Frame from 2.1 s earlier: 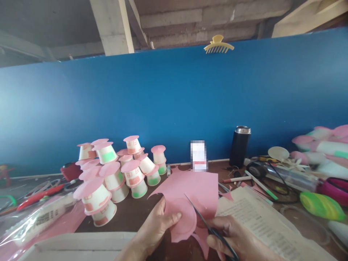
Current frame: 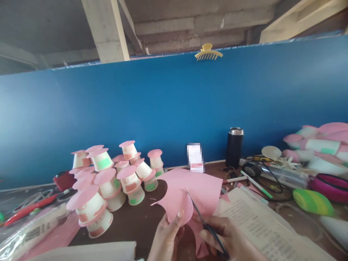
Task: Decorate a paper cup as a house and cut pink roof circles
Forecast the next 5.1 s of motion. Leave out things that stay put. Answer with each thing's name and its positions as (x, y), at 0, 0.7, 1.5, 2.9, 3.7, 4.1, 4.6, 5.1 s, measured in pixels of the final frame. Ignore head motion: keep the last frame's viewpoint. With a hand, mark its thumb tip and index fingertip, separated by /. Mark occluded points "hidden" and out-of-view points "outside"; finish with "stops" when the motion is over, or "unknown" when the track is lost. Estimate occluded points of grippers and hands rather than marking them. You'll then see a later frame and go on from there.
black scissors: (206, 225) (204, 229) (206, 229) (201, 237) (206, 234) stops
pink paper sheet: (195, 191) (193, 193) (198, 193) (188, 196) (199, 197) (200, 198) (200, 198) (203, 201)
pink paper circle: (180, 208) (179, 217) (177, 215) (172, 214) (178, 224) (179, 225) (178, 224) (176, 223)
left hand: (182, 211)/(181, 203) (183, 212)/(188, 212) (183, 210)/(187, 206) (173, 204)/(173, 206) (181, 212)/(183, 209) (180, 213)/(178, 208) (181, 212)/(183, 209) (179, 211)/(182, 205)
right hand: (200, 236)/(194, 236) (199, 238)/(192, 238) (198, 235)/(209, 250) (200, 243)/(186, 237) (200, 241)/(204, 251) (199, 243)/(208, 253) (198, 243)/(199, 248) (199, 244)/(208, 254)

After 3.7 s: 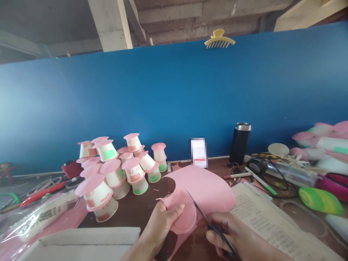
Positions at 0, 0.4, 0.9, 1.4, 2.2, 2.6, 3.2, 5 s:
pink paper sheet: (202, 190) (203, 191) (203, 191) (206, 194) (207, 197) (208, 201) (209, 197) hidden
left hand: (185, 203)/(186, 200) (184, 204)/(181, 199) (184, 203)/(186, 201) (183, 202)/(186, 197) (180, 199)/(184, 194) (184, 203)/(187, 210) (184, 205)/(188, 210) unknown
right hand: (204, 231)/(206, 240) (202, 232)/(210, 242) (201, 233)/(201, 237) (202, 234)/(210, 243) (204, 235)/(209, 243) (202, 240)/(205, 245) (203, 238)/(205, 245) (203, 235)/(205, 238)

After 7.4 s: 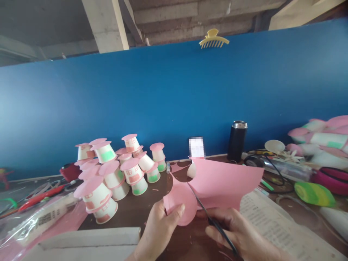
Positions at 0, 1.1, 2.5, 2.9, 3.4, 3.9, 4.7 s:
pink paper sheet: (217, 185) (218, 186) (213, 189) (210, 191) (209, 194) (222, 192) (221, 190)
pink paper circle: (182, 206) (180, 203) (178, 200) (178, 198) (176, 195) (175, 201) (178, 203)
left hand: (184, 203)/(186, 201) (182, 201)/(186, 199) (180, 198)/(183, 196) (180, 197)/(181, 198) (177, 197)/(178, 199) (184, 198)/(186, 199) (186, 202)/(188, 200)
right hand: (204, 229)/(192, 219) (203, 225)/(194, 220) (204, 225)/(200, 229) (202, 224)/(198, 228) (199, 227)/(199, 229) (199, 235)/(200, 237) (198, 236)/(204, 239)

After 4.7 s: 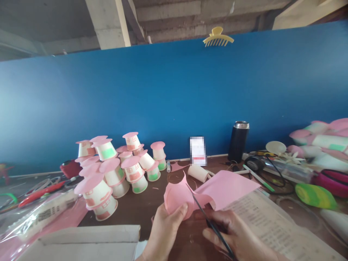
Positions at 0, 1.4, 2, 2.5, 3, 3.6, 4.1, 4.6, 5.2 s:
pink paper sheet: (222, 190) (221, 189) (220, 188) (220, 188) (219, 188) (216, 189) (213, 188) (210, 188) (213, 190)
right hand: (198, 235)/(205, 238) (198, 236)/(199, 234) (199, 230)/(193, 227) (200, 227)/(196, 231) (200, 225)/(194, 227) (199, 225)/(197, 230) (199, 226)/(203, 235) (198, 227)/(200, 233) (202, 223)/(197, 221)

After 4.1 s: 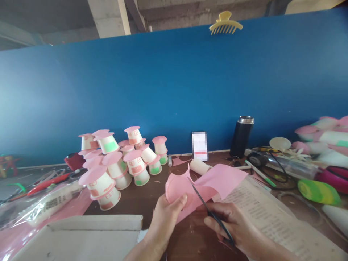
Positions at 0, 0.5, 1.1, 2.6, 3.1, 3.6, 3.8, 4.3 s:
right hand: (200, 217)/(203, 226) (199, 218)/(201, 224) (203, 214)/(198, 213) (202, 214)/(198, 212) unknown

